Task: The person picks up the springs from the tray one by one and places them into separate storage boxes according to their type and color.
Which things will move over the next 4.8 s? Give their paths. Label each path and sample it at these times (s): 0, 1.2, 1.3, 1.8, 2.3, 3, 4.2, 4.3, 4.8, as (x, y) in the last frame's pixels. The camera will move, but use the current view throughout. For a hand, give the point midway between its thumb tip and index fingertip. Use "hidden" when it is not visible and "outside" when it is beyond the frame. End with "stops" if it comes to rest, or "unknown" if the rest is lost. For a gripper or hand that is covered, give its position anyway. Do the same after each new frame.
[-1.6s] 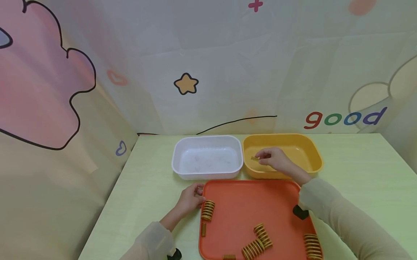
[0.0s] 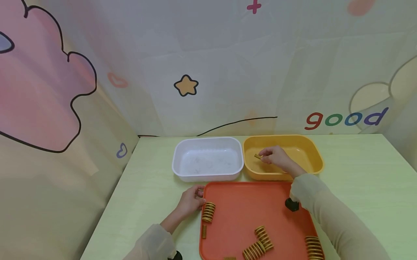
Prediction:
small yellow spring: (258, 157) (257, 160) (257, 160) (258, 161) (254, 169) stops
right hand: (259, 156) (257, 158) (258, 159) (258, 158) (259, 157) (262, 157) (268, 163) (269, 163) (271, 169)

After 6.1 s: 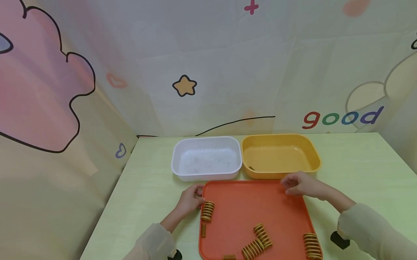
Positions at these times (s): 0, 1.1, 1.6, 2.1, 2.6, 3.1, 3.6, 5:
left hand: (207, 189) (207, 189) (207, 189) (207, 189) (206, 188) (206, 189) (208, 191) (215, 205)
right hand: (280, 185) (290, 185) (293, 187) (295, 191) stops

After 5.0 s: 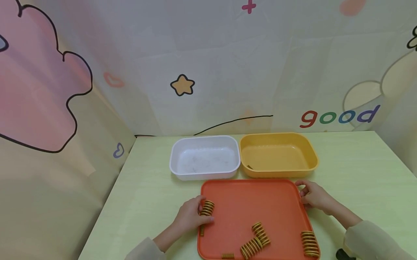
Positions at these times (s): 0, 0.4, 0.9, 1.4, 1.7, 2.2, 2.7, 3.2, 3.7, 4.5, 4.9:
large yellow spring: (207, 209) (209, 211) (210, 211) (211, 212) (211, 209) (211, 202) (209, 192) (205, 183) (201, 173) (201, 163) (203, 161)
left hand: (213, 204) (214, 206) (214, 208) (213, 209) (213, 207) (213, 198) (211, 190) (207, 181) (204, 172) (204, 162) (204, 160)

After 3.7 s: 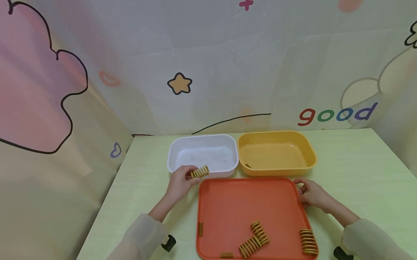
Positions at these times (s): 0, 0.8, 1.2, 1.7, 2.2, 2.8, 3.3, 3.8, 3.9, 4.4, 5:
large yellow spring: (199, 172) (200, 162) (200, 159) (202, 159) (204, 159) (202, 159) (201, 161) (201, 162) (201, 163) (200, 167) (200, 167)
left hand: (202, 172) (202, 161) (202, 159) (204, 159) (208, 157) (205, 158) (204, 160) (203, 161) (203, 160) (203, 160) (202, 157)

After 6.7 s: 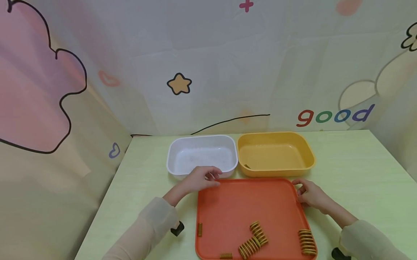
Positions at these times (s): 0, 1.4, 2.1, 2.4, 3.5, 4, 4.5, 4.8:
left hand: (222, 176) (228, 195) (235, 201) (237, 204) (245, 211) (249, 216) (252, 216) (254, 218)

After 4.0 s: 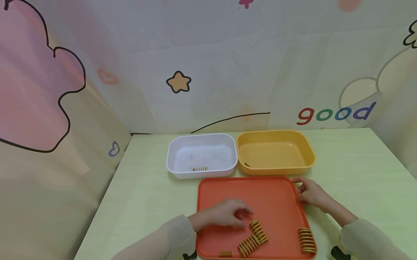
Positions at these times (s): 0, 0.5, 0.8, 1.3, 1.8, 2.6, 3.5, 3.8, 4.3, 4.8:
large yellow spring: (259, 231) (259, 231) (259, 231) (259, 232) (260, 233) (257, 227) (255, 221) (254, 219) (249, 215) (246, 212)
left hand: (249, 214) (252, 215) (254, 217) (255, 219) (254, 222) (251, 218) (250, 213) (248, 211) (245, 207) (241, 204)

